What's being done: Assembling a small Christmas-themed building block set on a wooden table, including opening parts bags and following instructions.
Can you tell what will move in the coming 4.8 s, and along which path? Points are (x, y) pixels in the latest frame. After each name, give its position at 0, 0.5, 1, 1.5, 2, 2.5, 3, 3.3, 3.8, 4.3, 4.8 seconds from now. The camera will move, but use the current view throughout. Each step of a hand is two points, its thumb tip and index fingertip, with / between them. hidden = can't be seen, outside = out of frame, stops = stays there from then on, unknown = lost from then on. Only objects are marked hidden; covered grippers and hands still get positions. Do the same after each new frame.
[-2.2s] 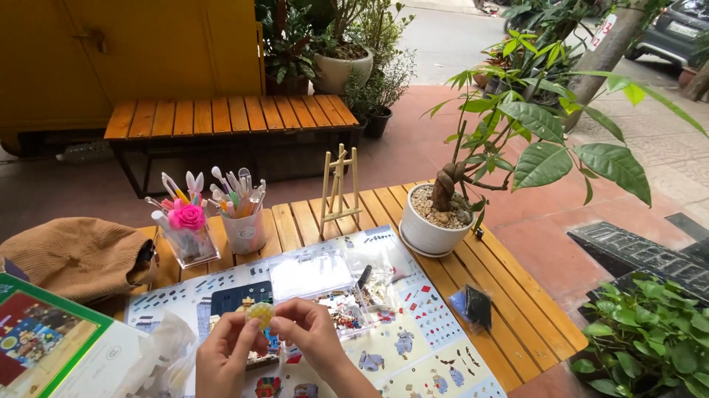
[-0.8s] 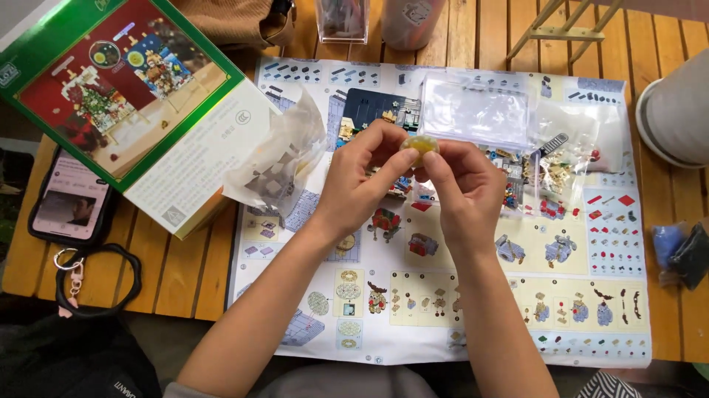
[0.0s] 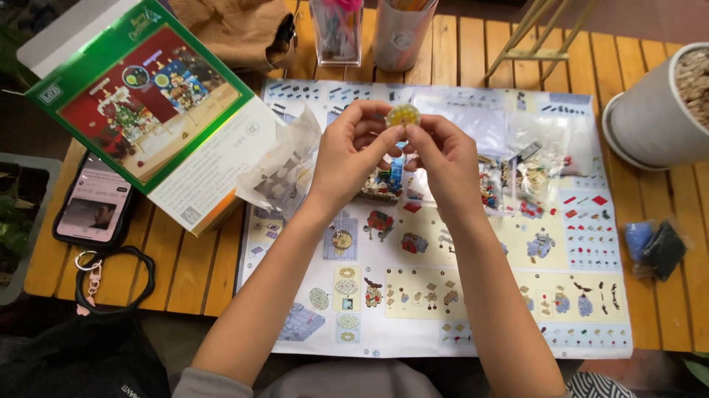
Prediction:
left hand: (402, 127)/(397, 109) (398, 122)/(396, 117) (400, 129)/(404, 141) (384, 112)/(391, 140) (394, 121)/(399, 140) (390, 123)/(390, 135) (391, 128)/(385, 130) (388, 124)/(384, 129) (396, 136)/(393, 126) (400, 134)/(401, 133) (404, 140)/(402, 151)
right hand: (409, 123)/(403, 117) (411, 116)/(399, 121) (414, 126)/(404, 132) (401, 127)/(396, 125) (397, 136)/(389, 144) (403, 126)/(400, 130) (401, 127)/(403, 121) (400, 128)/(402, 123) (408, 127)/(411, 128) (408, 123)/(404, 123) (416, 125)/(396, 144)

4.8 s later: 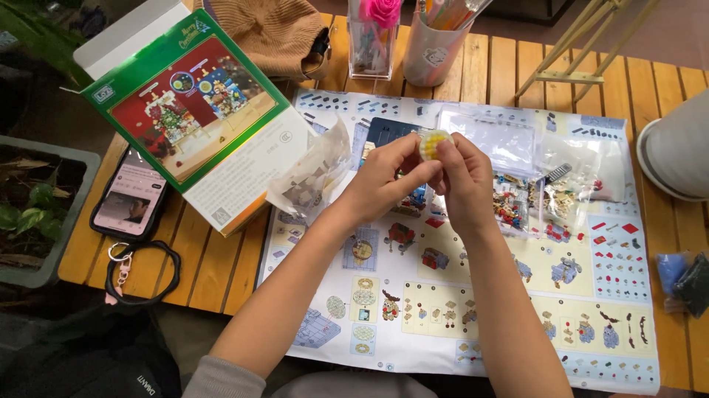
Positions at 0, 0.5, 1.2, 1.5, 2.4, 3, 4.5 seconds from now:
round yellow moon piece: (434, 145) (508, 122) (482, 121) (431, 147) (386, 181) (378, 184) (375, 191)
Christmas block model with dark blue backplate: (399, 171) (399, 171) (399, 171) (397, 214) (384, 230) (384, 230) (379, 234)
clear plastic parts bag: (310, 179) (310, 179) (310, 179) (337, 191) (332, 178) (388, 113) (370, 126)
left hand: (437, 159)/(432, 169) (408, 135)/(423, 141) (399, 195)/(400, 172) (391, 242)/(394, 212) (316, 182)/(321, 142) (369, 89)/(387, 58) (355, 197)/(366, 173)
right hand: (448, 143)/(426, 161) (523, 126)/(487, 140) (480, 126)/(488, 110) (424, 151)/(427, 139) (390, 178)/(390, 171) (383, 183)/(389, 181) (376, 204)/(379, 179)

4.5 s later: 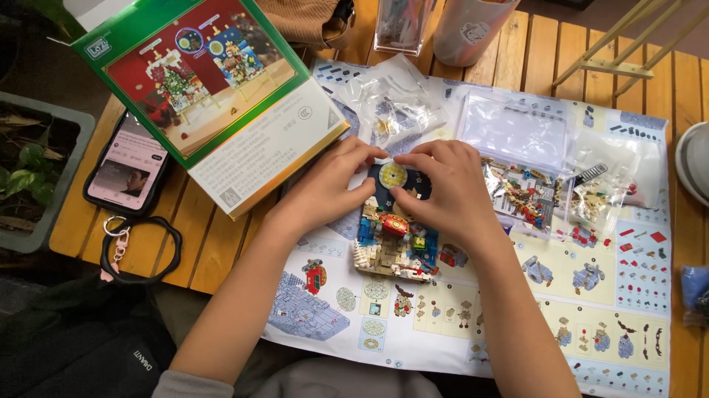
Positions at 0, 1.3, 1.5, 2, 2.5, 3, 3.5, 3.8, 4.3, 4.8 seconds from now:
round yellow moon piece: (392, 176) (405, 163) (409, 155) (459, 140) (424, 161) (401, 172) stops
left hand: (372, 182)/(385, 156) (380, 188)/(381, 166) (380, 186)/(379, 170) (385, 179)/(385, 158) (388, 173)/(395, 152) (382, 170)/(399, 152) (386, 175)/(397, 146) (391, 172)/(400, 143) (397, 176)/(400, 140) (398, 175)/(403, 141)
right hand: (393, 190)/(398, 163) (406, 175)/(411, 149) (416, 167)/(416, 146) (490, 135)/(432, 153) (424, 178)/(435, 143) (408, 184)/(411, 153) (405, 183)/(404, 150) (404, 181)/(403, 147) (410, 176)/(414, 152) (423, 164)/(417, 150)

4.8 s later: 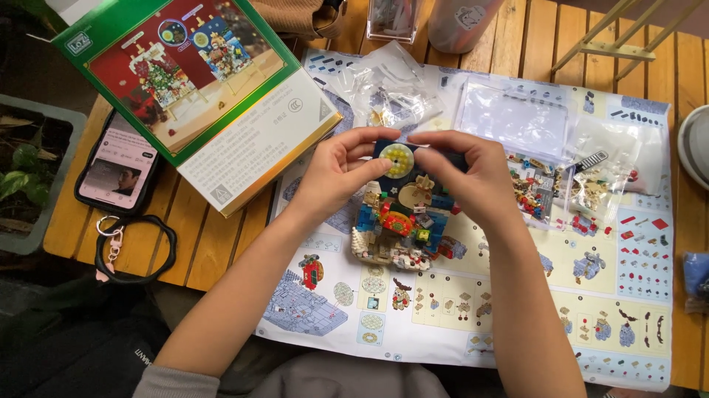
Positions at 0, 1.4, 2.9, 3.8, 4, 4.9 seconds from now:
round yellow moon piece: (397, 160) (382, 153) (386, 160) stops
left hand: (392, 164)/(396, 130) (396, 157)/(388, 139) (125, 198)/(102, 166) (116, 203)/(96, 174) (128, 196)/(109, 168) (0, 169)/(5, 148)
right hand: (417, 153)/(411, 138) (461, 124)/(438, 117) (433, 154)/(429, 151) stops

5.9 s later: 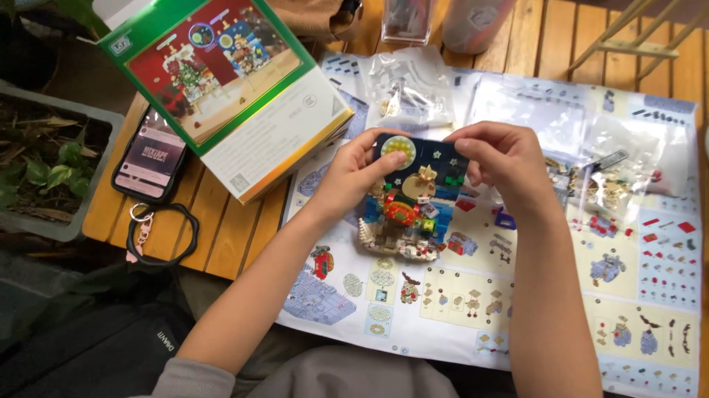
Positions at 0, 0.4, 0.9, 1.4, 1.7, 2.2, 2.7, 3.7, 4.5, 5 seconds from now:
left hand: (405, 157)/(409, 131) (396, 152)/(398, 136) (400, 150)/(404, 152) (400, 150)/(403, 154) (398, 149)/(401, 156) (397, 148)/(399, 154) (401, 151)/(401, 154) (386, 142)/(393, 159) (367, 130)/(401, 150) (376, 150)/(400, 158)
right hand: (458, 144)/(450, 140) (445, 145)/(449, 163) (444, 145)/(452, 171) (445, 146)/(446, 163) (445, 146)/(450, 166) (442, 146)/(448, 166) (441, 145)/(441, 130) (441, 146)/(439, 147) (440, 152)/(434, 149) (441, 151)/(434, 150)

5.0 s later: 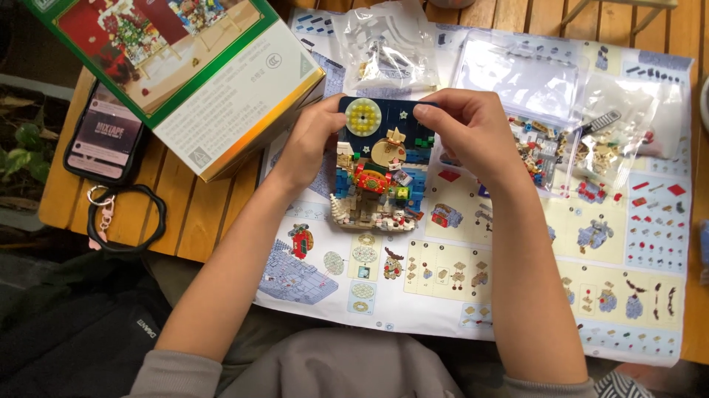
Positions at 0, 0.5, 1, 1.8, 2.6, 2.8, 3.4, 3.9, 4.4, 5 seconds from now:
round yellow moon piece: (362, 116) (362, 114) (360, 114) (359, 115) (359, 114) (359, 113) (357, 114) (351, 118) (342, 125) (348, 133)
Christmas block model with dark blue backplate: (381, 167) (381, 165) (380, 165) (381, 165) (380, 163) (379, 163) (376, 166) (372, 169) (367, 174) (374, 179)
left hand: (347, 113)/(374, 121) (376, 124)/(377, 117) (370, 123)/(374, 120) (373, 124)/(373, 118) (369, 123)/(371, 119) (370, 123)/(371, 119) (368, 124)/(370, 117) (362, 127)/(364, 125) (352, 132)/(357, 129) (344, 166)/(350, 142)
right hand: (419, 113)/(413, 112) (420, 111)/(411, 111) (418, 109)/(417, 122) (417, 110)/(411, 111) (416, 108)/(414, 121) (415, 108)/(414, 121) (415, 94)/(450, 140) (476, 175)/(479, 159) (490, 225)/(472, 238) (489, 227)/(467, 238)

